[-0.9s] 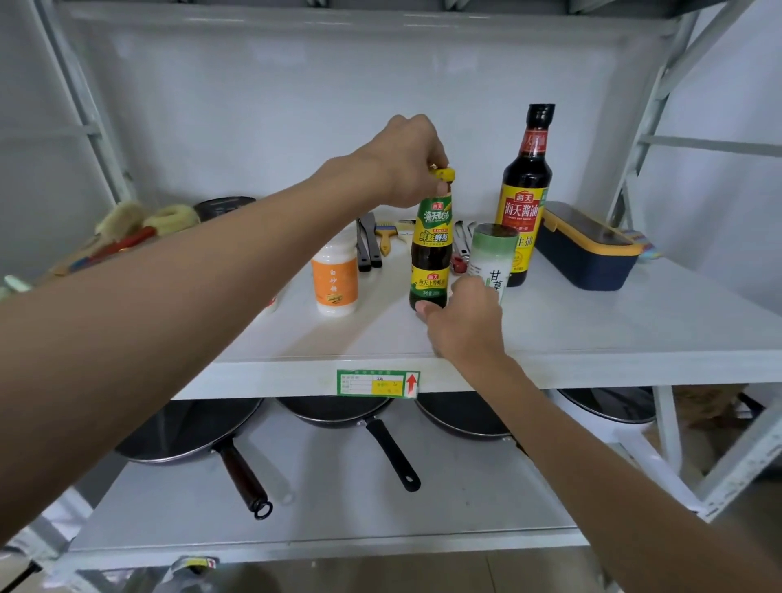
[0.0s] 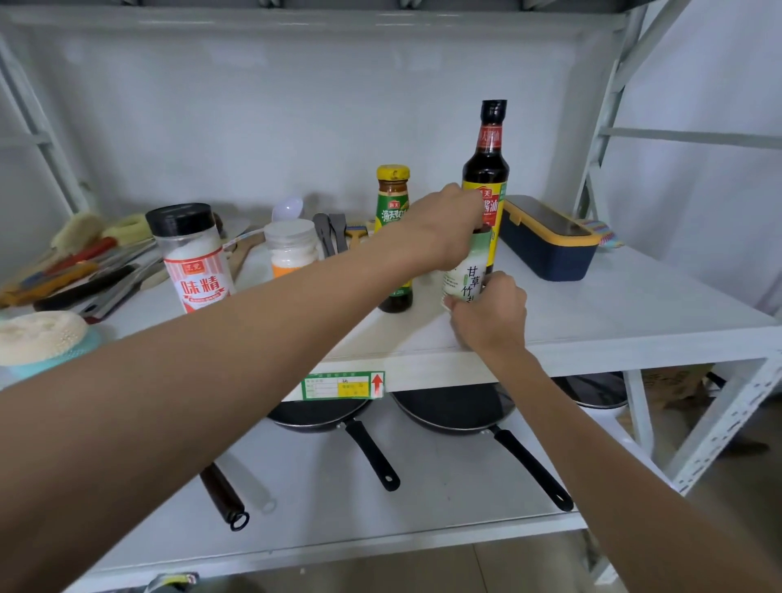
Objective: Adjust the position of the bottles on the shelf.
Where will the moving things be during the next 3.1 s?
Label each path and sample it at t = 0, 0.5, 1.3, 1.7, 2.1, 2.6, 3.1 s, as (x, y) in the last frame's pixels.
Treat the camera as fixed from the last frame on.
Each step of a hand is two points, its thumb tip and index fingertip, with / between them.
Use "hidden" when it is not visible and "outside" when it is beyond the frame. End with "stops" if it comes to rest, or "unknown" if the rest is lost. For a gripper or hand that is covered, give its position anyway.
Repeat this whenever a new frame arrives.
tall soy sauce bottle with black cap: (485, 193) (485, 193) (484, 193) (529, 200) (572, 209) (593, 214) (591, 214)
left hand: (453, 231)/(473, 205) (483, 201)/(493, 180) (508, 145)/(471, 122) (545, 148)/(521, 126) (595, 150)/(565, 129) (620, 150)/(588, 122) (619, 152)/(589, 127)
right hand: (450, 295)/(472, 283) (522, 290)/(524, 280) (476, 214)/(479, 208) (507, 235)/(517, 208) (553, 249)/(554, 224) (569, 264)/(568, 233) (558, 281)/(573, 242)

